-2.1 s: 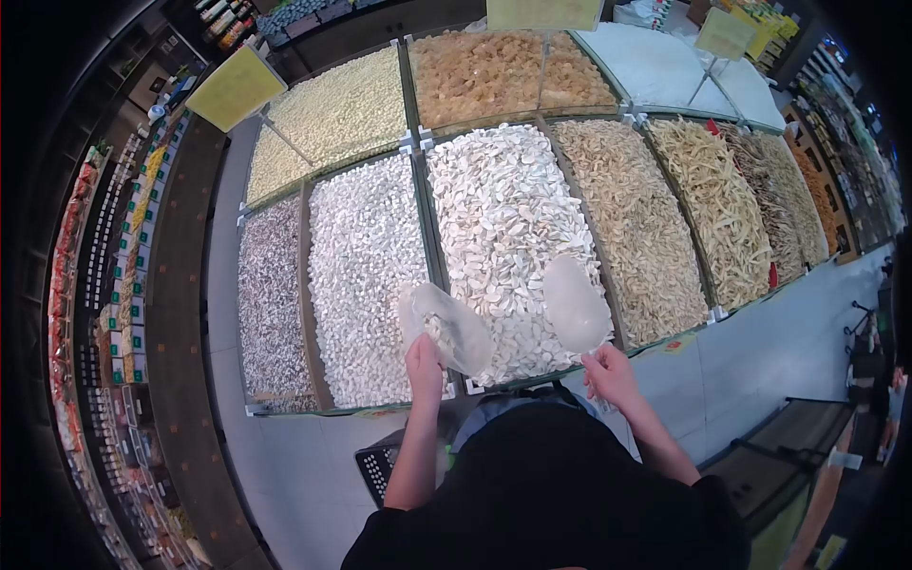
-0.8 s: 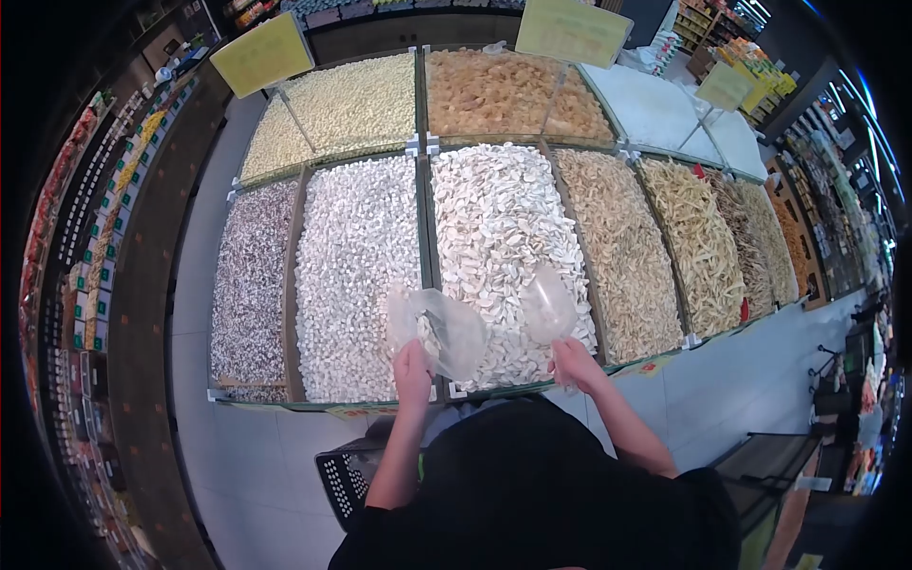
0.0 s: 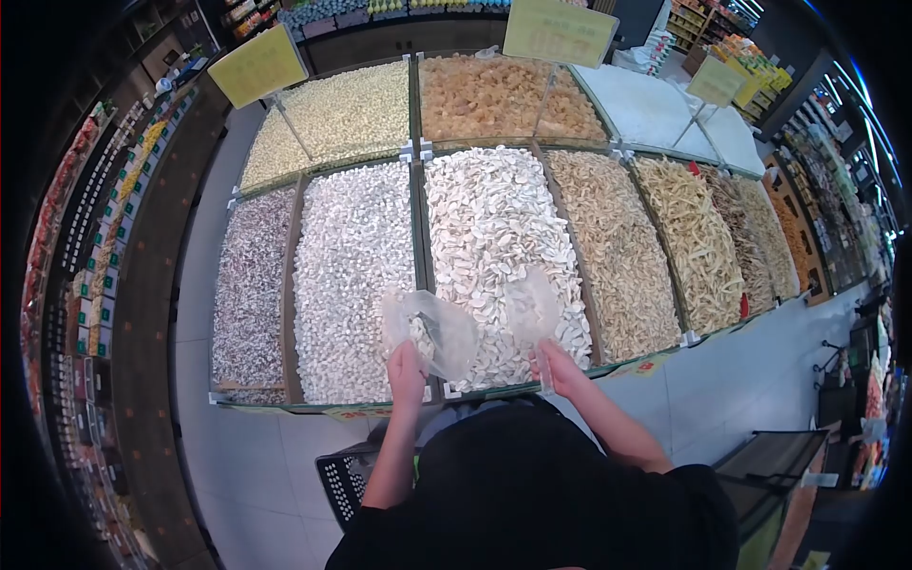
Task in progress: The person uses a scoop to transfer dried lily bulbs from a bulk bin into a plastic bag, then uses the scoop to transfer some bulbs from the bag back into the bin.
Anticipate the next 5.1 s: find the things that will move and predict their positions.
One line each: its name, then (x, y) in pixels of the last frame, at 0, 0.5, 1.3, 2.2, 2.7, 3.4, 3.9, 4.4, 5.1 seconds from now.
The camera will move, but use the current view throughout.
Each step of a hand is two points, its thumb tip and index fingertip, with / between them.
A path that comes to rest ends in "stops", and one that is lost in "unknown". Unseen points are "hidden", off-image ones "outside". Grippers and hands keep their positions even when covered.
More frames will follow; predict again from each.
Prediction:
translucent plastic scoop: (533, 311) (532, 303) (472, 346) (539, 322) (529, 307) (530, 303) (529, 302) (525, 305) (520, 325)
clear plastic bag: (432, 333) (430, 339) (406, 328) (425, 336) (419, 334) (421, 332) (421, 333) stops
right hand: (543, 340)/(534, 350) (544, 332)/(534, 345) (519, 381)/(526, 393) (562, 356)/(559, 371) (543, 332)/(537, 348) (548, 329)/(537, 347) (546, 325)/(538, 345) (540, 327)/(529, 345) (558, 362)/(555, 377)

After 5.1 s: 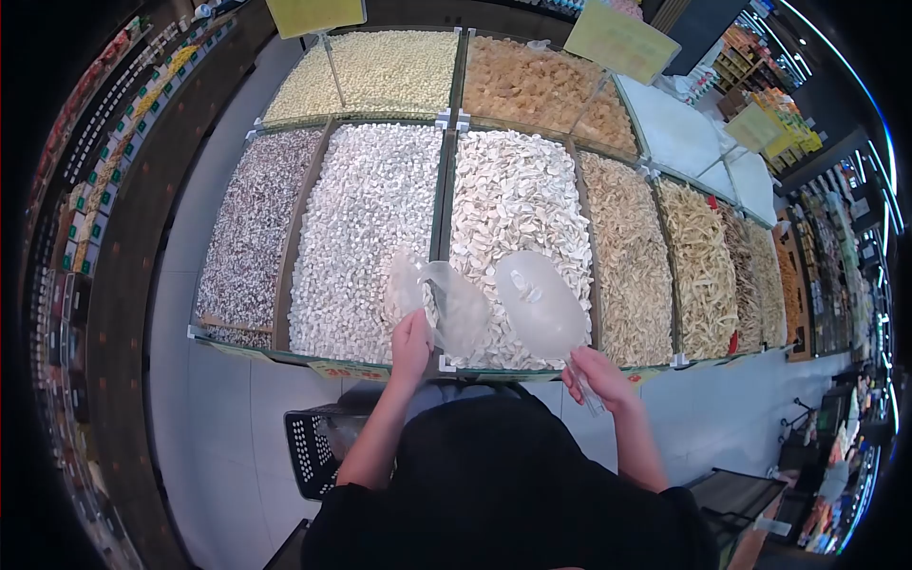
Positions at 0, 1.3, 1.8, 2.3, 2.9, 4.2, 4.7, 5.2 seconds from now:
translucent plastic scoop: (543, 306) (576, 341) (582, 335) (587, 328) (576, 333) (553, 304) (510, 327) (486, 298)
right hand: (575, 351)/(567, 365) (590, 375)/(584, 387) (603, 352)/(599, 372) (610, 336)/(616, 358) (594, 352)/(588, 367) (561, 344)/(551, 356) (558, 363)/(558, 379) (521, 345)/(535, 339)

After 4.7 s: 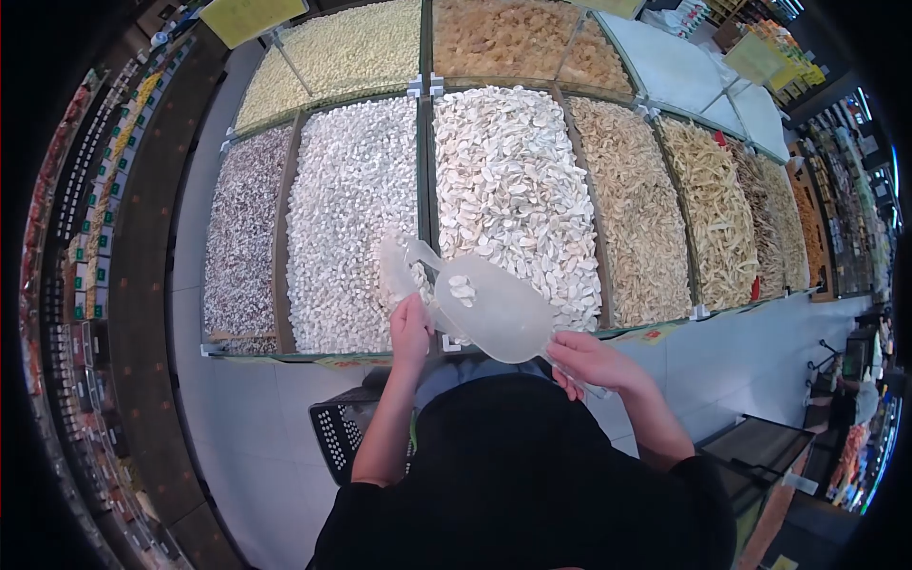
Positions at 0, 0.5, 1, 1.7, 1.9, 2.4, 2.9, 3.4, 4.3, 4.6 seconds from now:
translucent plastic scoop: (496, 311) (466, 282) (579, 277) (593, 276) (596, 269) (577, 269) (572, 266) (574, 272) (522, 258) (584, 260)
clear plastic bag: (413, 282) (428, 284) (451, 278) (456, 273) stops
left hand: (414, 294)/(424, 311) (410, 293)/(419, 312) (416, 289)/(425, 310) (427, 281)/(435, 304) (428, 279)/(437, 302) stops
right hand: (551, 347)/(554, 363) (511, 328)/(527, 320) (593, 321)/(590, 333) (609, 308)/(609, 323) (610, 296)/(614, 315) (589, 300)/(585, 312) (591, 304)/(585, 315) (621, 306)/(616, 319) (564, 302)/(572, 297) (599, 302)/(599, 316)

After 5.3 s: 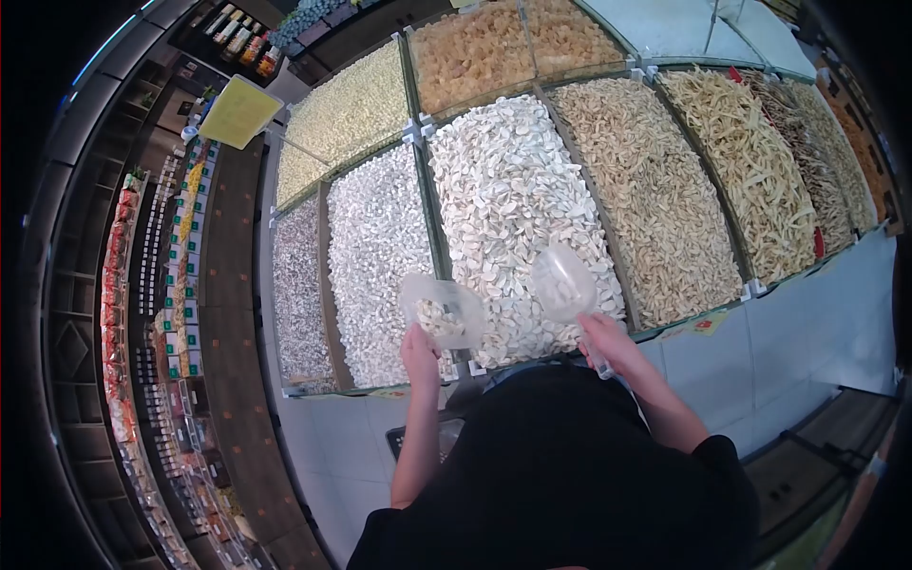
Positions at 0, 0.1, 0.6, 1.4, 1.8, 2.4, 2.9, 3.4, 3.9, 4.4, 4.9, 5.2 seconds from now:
translucent plastic scoop: (564, 285) (564, 289) (561, 288) (554, 275) (533, 283) (442, 310) (561, 266) (565, 279) (553, 278) (551, 268) (563, 269) (507, 303)
right hand: (582, 316)/(580, 328) (587, 314)/(581, 328) (576, 320)/(573, 339) (577, 317)/(576, 330) (579, 315)/(583, 334) (482, 343)/(496, 330) (582, 310)/(591, 323) (580, 307)/(577, 321) (568, 307)/(563, 325) (571, 299)/(567, 311) (594, 309)/(592, 323) (559, 323)/(566, 341)

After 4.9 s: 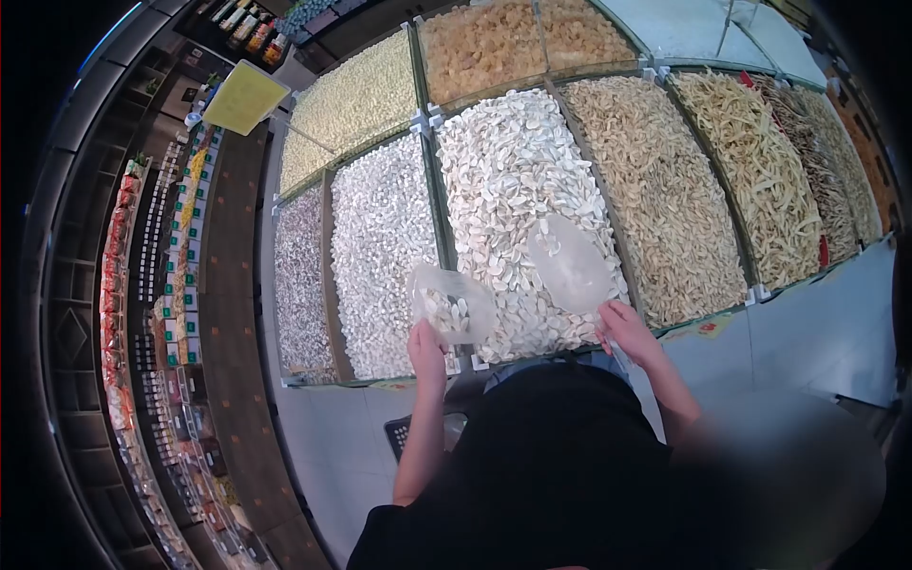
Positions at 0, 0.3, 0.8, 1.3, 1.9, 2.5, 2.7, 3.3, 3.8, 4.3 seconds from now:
translucent plastic scoop: (571, 266) (516, 299) (453, 307) (522, 233) (379, 212) (448, 204) (536, 216) (562, 272) (544, 267) (541, 266)
clear plastic bag: (452, 305) (443, 303) (442, 317) (446, 305) (395, 298) (408, 302) (407, 301) (407, 300) (399, 302) (399, 305)
left hand: (423, 321)/(433, 338) (426, 317)/(436, 333) (422, 321)/(433, 337) (414, 319)/(425, 335) (347, 308)/(362, 319) (378, 325)/(392, 343) (410, 334)/(421, 357) (425, 328)/(428, 347) (428, 340)/(431, 361) (417, 346)/(421, 370)
right hand: (602, 308)/(599, 322) (568, 321)/(574, 340) (498, 340)/(509, 327) (524, 306)/(545, 299) (411, 284)/(422, 272) (465, 277)/(477, 270) (543, 285)/(556, 284) (575, 313)/(578, 323) (553, 301)/(545, 320) (553, 298)/(545, 320)

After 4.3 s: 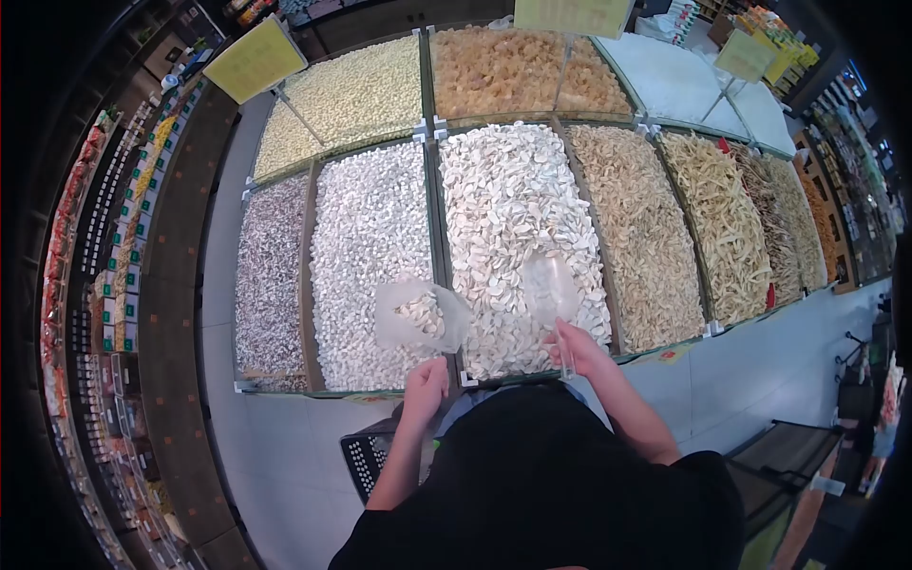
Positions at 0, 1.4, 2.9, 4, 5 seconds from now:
translucent plastic scoop: (550, 291) (545, 303) (567, 310) (550, 287) (562, 314)
left hand: (440, 358)/(443, 383) (421, 355)/(426, 372) (424, 347)/(428, 365) (432, 355)/(437, 371) (435, 352)/(440, 368)
right hand: (558, 321)/(548, 340) (578, 346)/(576, 366) (585, 341)/(581, 356) (558, 309)/(551, 329) (580, 346)/(574, 364)

